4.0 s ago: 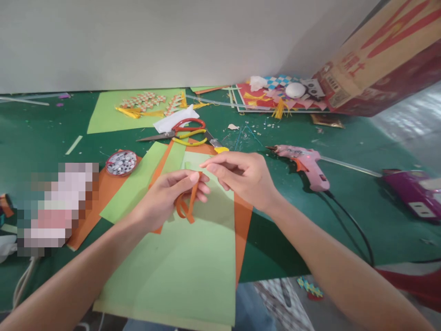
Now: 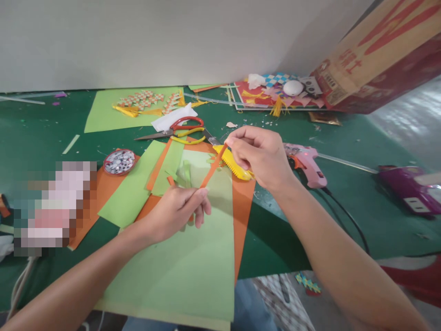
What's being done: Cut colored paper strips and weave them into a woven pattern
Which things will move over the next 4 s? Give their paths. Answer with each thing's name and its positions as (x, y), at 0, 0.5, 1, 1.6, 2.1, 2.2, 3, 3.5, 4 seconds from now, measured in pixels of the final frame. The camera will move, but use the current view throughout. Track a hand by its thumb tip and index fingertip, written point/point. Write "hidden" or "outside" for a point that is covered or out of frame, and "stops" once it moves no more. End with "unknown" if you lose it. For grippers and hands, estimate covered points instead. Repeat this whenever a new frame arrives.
thin orange paper strip: (214, 165) (215, 167) (216, 169) (216, 170) (207, 180) (205, 179) (192, 195) (193, 198) (204, 194)
thin green paper strip: (186, 174) (186, 175) (187, 175) (187, 175) (186, 173) (162, 166) (120, 166) (116, 166) (184, 188)
left hand: (207, 190)/(205, 218) (204, 197)/(200, 227) (210, 198)/(201, 226) (211, 198)/(207, 226) (220, 213)/(223, 197) (213, 195)/(224, 185) (206, 174)/(213, 188) (207, 174)/(214, 193) (127, 173)/(131, 179)
right hand: (223, 139)/(231, 149) (225, 140)/(232, 147) (224, 141)/(230, 149) (223, 140)/(230, 149) (215, 151)/(221, 158) (210, 159)/(215, 165) (206, 163)/(204, 169) (199, 175)/(208, 179) (213, 164)/(220, 168)

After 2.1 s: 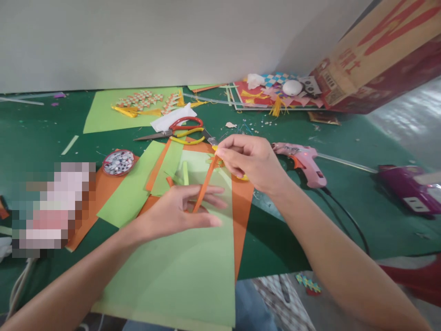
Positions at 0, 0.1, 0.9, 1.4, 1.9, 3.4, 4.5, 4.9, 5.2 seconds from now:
thin orange paper strip: (206, 181) (204, 180) (191, 196) (192, 199) (203, 195) (200, 170) (195, 175) (213, 154) (228, 179)
thin green paper strip: (185, 174) (160, 167) (118, 167) (114, 168) (183, 188) (185, 180) (171, 168) (187, 192) (202, 185)
left hand: (219, 214)/(222, 198) (212, 196)/(223, 185) (205, 174)/(212, 189) (206, 175)/(213, 194) (126, 174)/(130, 180) (191, 172)/(179, 174) (173, 162)/(165, 166) (198, 182)/(194, 186) (201, 184)/(204, 187)
right hand: (214, 151)/(220, 158) (209, 159)/(214, 166) (205, 163)/(203, 169) (198, 176)/(207, 180) (212, 165)/(219, 168) (205, 164)/(203, 166) (219, 150)/(220, 157) (219, 141)/(225, 145) (215, 148)/(221, 151)

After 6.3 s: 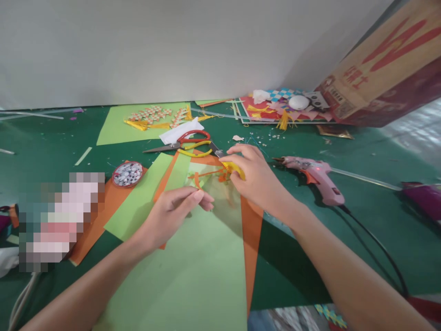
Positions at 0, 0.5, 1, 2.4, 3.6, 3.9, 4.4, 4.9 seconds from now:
thin orange paper strip: (207, 174) (211, 158) (215, 147) (241, 172) (203, 206) stops
left hand: (203, 191)/(210, 207) (206, 196)/(217, 210) (209, 196)/(216, 207) stops
right hand: (235, 168)/(219, 163) (235, 158)/(239, 163) (233, 163)/(217, 166) (251, 146)/(258, 163) (205, 190)/(210, 200) (204, 192)/(211, 202) (202, 193)/(212, 204) (206, 188)/(210, 199)

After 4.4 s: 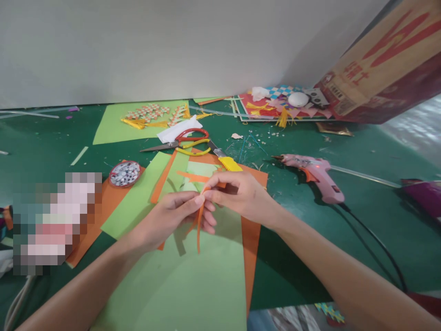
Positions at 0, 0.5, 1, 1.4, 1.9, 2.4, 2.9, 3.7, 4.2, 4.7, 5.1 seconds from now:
thin orange paper strip: (201, 209) (202, 209) (205, 201) (208, 196) (202, 210) (196, 218) (206, 197) (205, 190) (208, 191) (205, 192) (208, 190)
left hand: (206, 195)/(210, 213) (208, 196)/(213, 212) (209, 200)/(214, 216) (212, 204)/(215, 219) (208, 197)/(216, 213) (209, 198)/(212, 214) (212, 202)/(214, 219) (209, 199)/(212, 224) (210, 203)/(216, 227) (212, 199)/(216, 220) (210, 201)/(214, 221)
right hand: (200, 193)/(210, 204) (204, 188)/(208, 199) (207, 186)/(211, 197) (209, 182)/(213, 191) (204, 189)/(215, 200) (203, 191)/(215, 203) (210, 182)/(219, 193) (202, 196)/(209, 199) (205, 204)/(206, 205) (204, 190)/(209, 199) (210, 178)/(219, 190)

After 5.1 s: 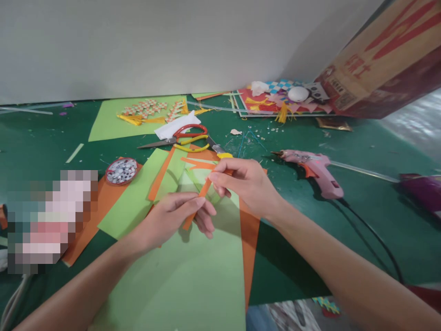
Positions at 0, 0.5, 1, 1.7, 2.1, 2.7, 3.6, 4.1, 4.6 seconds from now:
thin orange paper strip: (206, 187) (209, 183) (214, 179) (218, 174) (224, 171) (211, 190) (207, 210) (210, 214) (210, 214)
wide orange paper strip: (159, 175) (159, 175) (159, 175) (159, 175) (159, 175) (159, 175) (166, 161) (168, 157) (168, 157)
left hand: (209, 197)/(212, 218) (206, 198)/(212, 217) (205, 198)/(212, 218) (206, 199)/(212, 218) (204, 199)/(212, 218) (216, 224)/(223, 234) (165, 172)/(165, 167) (168, 183)/(167, 168) (167, 183)/(169, 166)
right hand: (208, 174)/(217, 186) (212, 168)/(222, 178) (220, 159)/(230, 171) (226, 155)/(234, 166) (233, 150)/(241, 162) (216, 167)/(218, 176) (201, 187)/(207, 192) (197, 191)/(201, 196) (198, 190)/(198, 194)

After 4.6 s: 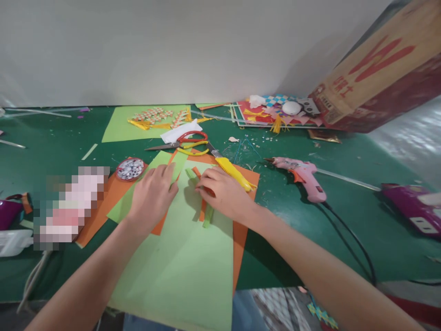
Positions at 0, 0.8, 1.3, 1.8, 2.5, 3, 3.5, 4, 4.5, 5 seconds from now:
wide green paper strip: (177, 166) (170, 161) (203, 165) (176, 168) (143, 172) (134, 169) (138, 169) (165, 193) (177, 201) (171, 186)
wide orange paper strip: (172, 158) (199, 154) (223, 150) (241, 137) (225, 153) (212, 150) (207, 153) (204, 159) (192, 173) (191, 165)
left hand: (171, 180)/(173, 165) (130, 169)/(140, 164) unknown
right hand: (197, 187)/(197, 191) (199, 187)/(198, 193) (198, 176)/(214, 191) (231, 144)/(231, 165) (229, 145)/(235, 165) (221, 156)/(230, 169) (217, 160)/(226, 173) (213, 163)/(226, 176) (213, 185)/(202, 180) (212, 190)/(195, 166)

